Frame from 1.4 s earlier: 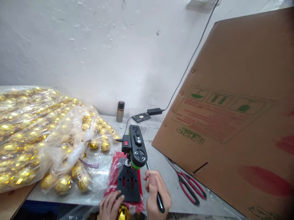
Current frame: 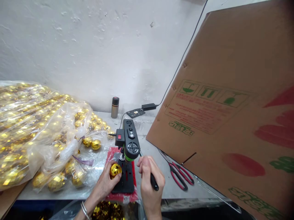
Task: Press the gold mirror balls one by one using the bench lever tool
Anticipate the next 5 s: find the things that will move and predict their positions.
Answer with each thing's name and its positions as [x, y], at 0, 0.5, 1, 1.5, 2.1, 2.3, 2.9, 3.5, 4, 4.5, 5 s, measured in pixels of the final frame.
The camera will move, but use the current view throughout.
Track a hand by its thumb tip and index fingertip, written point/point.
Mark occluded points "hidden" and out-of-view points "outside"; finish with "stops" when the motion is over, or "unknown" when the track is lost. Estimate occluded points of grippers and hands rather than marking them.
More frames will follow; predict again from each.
gold mirror ball: [115, 171] [121, 173] [123, 171] [124, 172] [124, 173] [124, 172] [124, 172] hidden hidden hidden hidden
gold mirror ball: [96, 145] [96, 145] [96, 145] [96, 145] [96, 145] [96, 145] [96, 145] [96, 145] [103, 146] [109, 163] [120, 170]
metal press lever with black grip: [149, 172] [148, 174] [148, 174] [144, 182] [144, 183] [144, 184] [140, 183] [145, 179] [146, 179] [148, 174] [149, 173]
left hand: [119, 172]/[117, 164] [123, 177]/[122, 166] [126, 173]/[122, 166] [127, 176]/[123, 168] [127, 176]/[123, 169] [127, 176]/[124, 168] [127, 175]/[124, 165] [102, 160]/[104, 155] [105, 149]/[105, 143] [113, 160]/[110, 156] [124, 174]/[120, 163]
right hand: [145, 159]/[139, 173] [144, 163]/[139, 176] [144, 163]/[139, 175] [144, 176]/[135, 183] [143, 178]/[134, 184] [143, 178]/[134, 185] [142, 179]/[132, 185] [142, 170]/[136, 181] [143, 169]/[137, 180] [145, 162]/[139, 176] [144, 162]/[139, 175]

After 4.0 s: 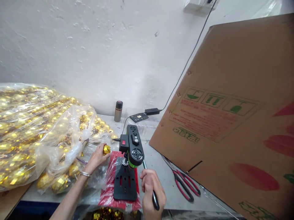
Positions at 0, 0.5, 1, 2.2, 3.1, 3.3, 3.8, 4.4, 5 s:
gold mirror ball: [106, 150] [113, 168] [123, 175] [127, 177] [127, 177] [126, 180] hidden hidden hidden
gold mirror ball: [97, 142] [97, 142] [97, 142] [97, 142] [97, 142] [97, 142] [95, 144] [107, 154] [126, 172]
metal press lever with black grip: [151, 186] [153, 181] [154, 181] [149, 191] [145, 191] [153, 183] [150, 187] [154, 180] [155, 179]
left hand: [107, 152]/[107, 146] [116, 164]/[113, 160] [126, 180]/[123, 167] [130, 183]/[128, 172] [129, 181]/[127, 172] [128, 188]/[127, 173] [99, 148]/[98, 146] [110, 153]/[109, 151] [125, 180]/[124, 168]
right hand: [148, 175]/[141, 187] [150, 168]/[144, 183] [149, 168]/[144, 182] [147, 185]/[138, 193] [147, 185]/[137, 192] [149, 173]/[141, 184] [147, 177]/[139, 191] [151, 165]/[144, 182] [151, 167]/[144, 181]

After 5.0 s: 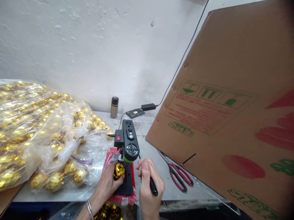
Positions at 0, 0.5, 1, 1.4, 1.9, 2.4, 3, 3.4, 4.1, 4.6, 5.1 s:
gold mirror ball: [119, 170] [123, 171] [123, 170] [123, 170] [123, 172] [122, 177] hidden hidden hidden hidden hidden
gold mirror ball: hidden [91, 151] [91, 151] [91, 151] [91, 151] [91, 151] [89, 149] [107, 162] [122, 172] stops
metal press lever with black grip: [149, 175] [145, 183] [143, 185] [143, 185] [142, 184] [145, 176] [144, 178] [146, 175] [147, 176] [143, 184] [142, 185]
left hand: [121, 175]/[120, 163] [125, 177]/[123, 168] [125, 177]/[124, 169] [124, 177]/[123, 169] [125, 176]/[123, 167] [122, 179]/[120, 166] [93, 151]/[94, 144] [111, 159]/[108, 153] [123, 176]/[120, 163] [124, 178]/[121, 165] [125, 178]/[122, 166]
right hand: [145, 163]/[137, 177] [143, 173]/[134, 183] [141, 180]/[133, 187] [141, 180]/[133, 187] [142, 179]/[132, 185] [142, 169]/[134, 177] [140, 169]/[134, 177] [144, 163]/[136, 175] [144, 164]/[137, 177] [141, 177]/[133, 185] [139, 178]/[131, 184]

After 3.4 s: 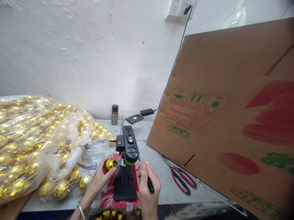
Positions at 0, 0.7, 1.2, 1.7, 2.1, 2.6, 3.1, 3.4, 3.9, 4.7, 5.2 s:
gold mirror ball: [110, 166] [125, 176] [126, 177] [126, 177] [126, 177] [126, 177] outside hidden hidden hidden hidden
gold mirror ball: [85, 183] [85, 183] [85, 183] [85, 183] [85, 183] [85, 183] [85, 183] [83, 185] [81, 188] [105, 176] [110, 176]
metal press lever with black grip: [147, 175] [147, 176] [144, 185] [145, 187] [144, 187] [143, 185] [145, 180] [145, 181] stops
left hand: [115, 165]/[111, 159] [126, 182]/[123, 169] [128, 184]/[124, 171] [128, 185]/[125, 172] [128, 184]/[124, 171] [129, 183]/[125, 169] [105, 191]/[107, 179] [87, 177]/[91, 174] [78, 196]/[84, 180] [110, 178]/[108, 166] [111, 176]/[110, 168]
right hand: [144, 164]/[137, 177] [144, 165]/[138, 177] [143, 179]/[135, 187] [142, 181]/[134, 187] [142, 181]/[134, 188] [144, 178]/[135, 186] [143, 169]/[136, 177] [143, 171]/[136, 179] [144, 171]/[137, 181] [143, 172]/[135, 179] [143, 172]/[135, 179]

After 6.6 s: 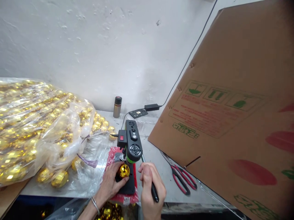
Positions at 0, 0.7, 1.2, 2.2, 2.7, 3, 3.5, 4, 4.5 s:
gold mirror ball: [124, 171] [125, 172] [126, 172] [122, 186] hidden hidden hidden hidden hidden
gold mirror ball: hidden hidden hidden hidden hidden hidden [116, 167] [125, 171] [125, 172]
metal press lever with black grip: [151, 180] [147, 185] [146, 185] [151, 180] [152, 178] [152, 177] [152, 175] [152, 179] [146, 185]
left hand: [125, 177]/[125, 164] [126, 179]/[126, 165] [126, 179]/[126, 165] [122, 192]/[121, 174] [109, 145]/[112, 138] unknown
right hand: [147, 168]/[139, 179] [145, 178]/[136, 189] [146, 178]/[137, 188] [147, 168]/[137, 178] unknown

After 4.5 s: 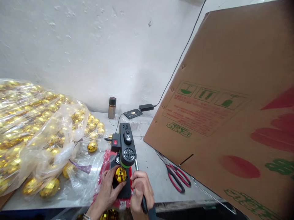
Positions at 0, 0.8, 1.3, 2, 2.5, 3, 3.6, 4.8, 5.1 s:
gold mirror ball: [92, 147] [92, 147] [92, 147] [92, 147] [92, 147] [98, 143] [108, 167] [121, 175] [121, 175]
metal press lever with black grip: [141, 189] [141, 189] [141, 188] [140, 189] [142, 184] [141, 185] [146, 176] [141, 189] [142, 189]
left hand: [123, 180]/[119, 167] [123, 180]/[119, 167] [124, 180]/[119, 167] [122, 178]/[119, 165] [95, 156]/[96, 152] [101, 140]/[100, 141] [108, 162]/[109, 157] [124, 179]/[121, 169] [124, 180]/[121, 170]
right hand: [140, 181]/[130, 190] [139, 182]/[131, 190] [140, 182]/[130, 189] [138, 181]/[129, 187] [140, 176]/[132, 184] [138, 177]/[130, 186] [142, 163]/[135, 179] [141, 179]/[132, 190] [139, 182]/[131, 190]

